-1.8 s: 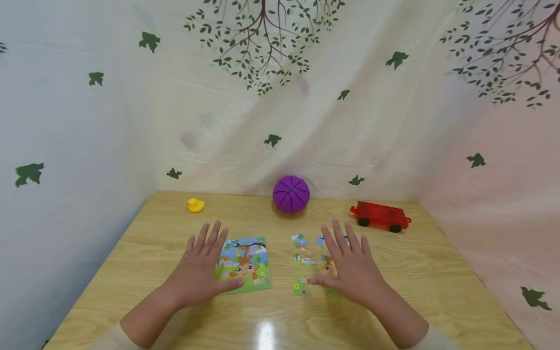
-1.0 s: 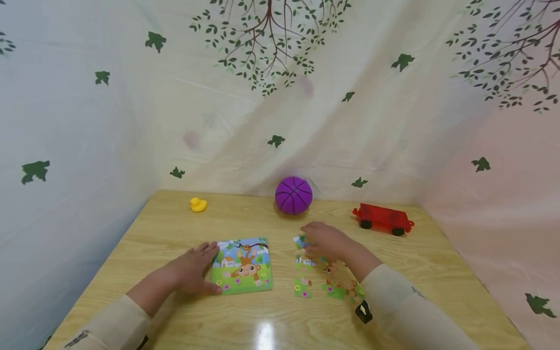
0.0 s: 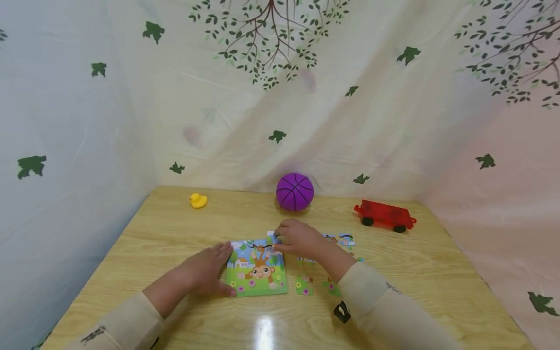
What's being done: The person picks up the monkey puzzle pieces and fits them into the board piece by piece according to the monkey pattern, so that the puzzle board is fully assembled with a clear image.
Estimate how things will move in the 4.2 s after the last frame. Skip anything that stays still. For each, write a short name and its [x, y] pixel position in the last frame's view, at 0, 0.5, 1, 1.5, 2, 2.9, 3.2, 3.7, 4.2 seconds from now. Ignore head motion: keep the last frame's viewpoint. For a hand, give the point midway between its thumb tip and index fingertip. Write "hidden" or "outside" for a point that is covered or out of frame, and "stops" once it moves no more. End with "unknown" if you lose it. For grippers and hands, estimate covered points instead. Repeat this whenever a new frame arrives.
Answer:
puzzle piece with sky and cloud: [274, 239] [244, 249] stops
puzzle piece with monkey tail on branch: [329, 238] [329, 238] [329, 238] [329, 238] [327, 239] [323, 240] [307, 237] [270, 244] [252, 249]
right hand: [275, 244] [246, 257] [246, 260] [245, 259] [285, 235] [319, 242] [303, 239] [267, 248] [248, 253]

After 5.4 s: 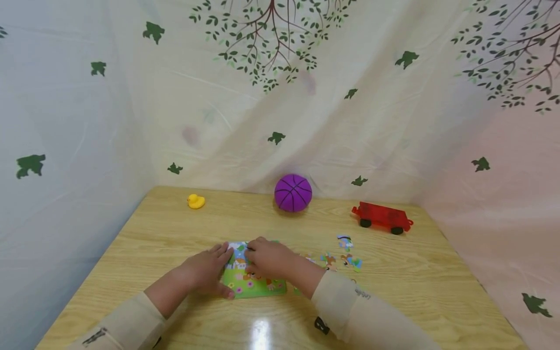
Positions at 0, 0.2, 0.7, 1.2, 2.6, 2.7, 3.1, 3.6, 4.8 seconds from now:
puzzle piece with dark branch and sky: [346, 242] [346, 242] [346, 242] [346, 242] [343, 241] [343, 242] [333, 239] [297, 242] [270, 247]
right hand: [246, 262] [247, 264] [247, 264] [266, 248] [340, 244] [340, 244] [329, 239] [293, 242] [265, 253]

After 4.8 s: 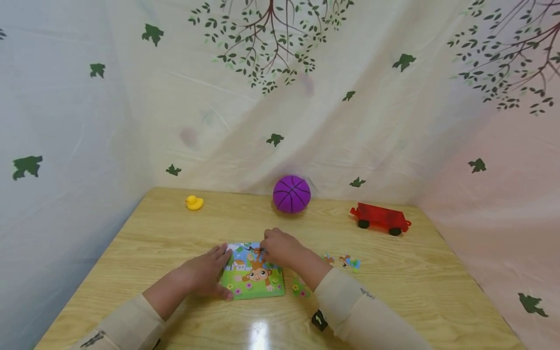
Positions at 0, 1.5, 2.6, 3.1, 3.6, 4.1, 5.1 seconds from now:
puzzle piece with white house: [304, 261] [304, 261] [294, 257] [259, 264] [238, 265] stops
right hand: [264, 254] [292, 247] [294, 256] [259, 262] [240, 259] [243, 273] [278, 251]

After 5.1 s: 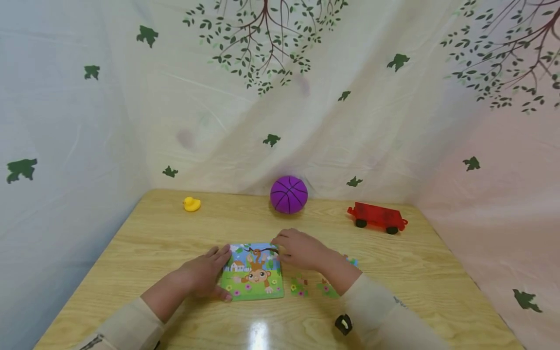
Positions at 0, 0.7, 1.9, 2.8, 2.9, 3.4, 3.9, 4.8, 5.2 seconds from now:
puzzle piece with monkey body and eye: hidden [321, 260] [300, 257] [253, 263] [253, 264] stops
right hand: [276, 252] [322, 264] [297, 250] [250, 261] [250, 263] [254, 276] [253, 278] [291, 257] [336, 255]

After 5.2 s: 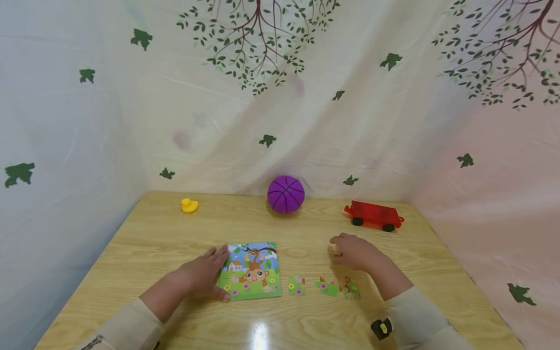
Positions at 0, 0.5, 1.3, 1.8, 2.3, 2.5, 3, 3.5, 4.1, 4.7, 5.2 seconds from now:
puzzle piece with monkey eye and bushes: hidden [341, 261] [321, 260] [287, 262] [265, 265] stops
right hand: [332, 253] [341, 264] [320, 257] [284, 258] [263, 263] [263, 267] [261, 271] [260, 276] [276, 275] [295, 290] [284, 280]

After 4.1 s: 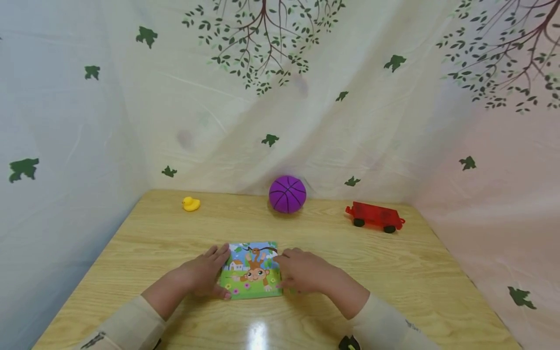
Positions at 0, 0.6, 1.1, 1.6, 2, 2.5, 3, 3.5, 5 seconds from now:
green puzzle piece with yellow and pink flowers: hidden [294, 286] [289, 286] [256, 282] [236, 285] stops
right hand: [277, 274] [296, 290] [285, 279] [255, 270] [236, 273] [236, 271] [243, 289] [244, 290] [319, 290]

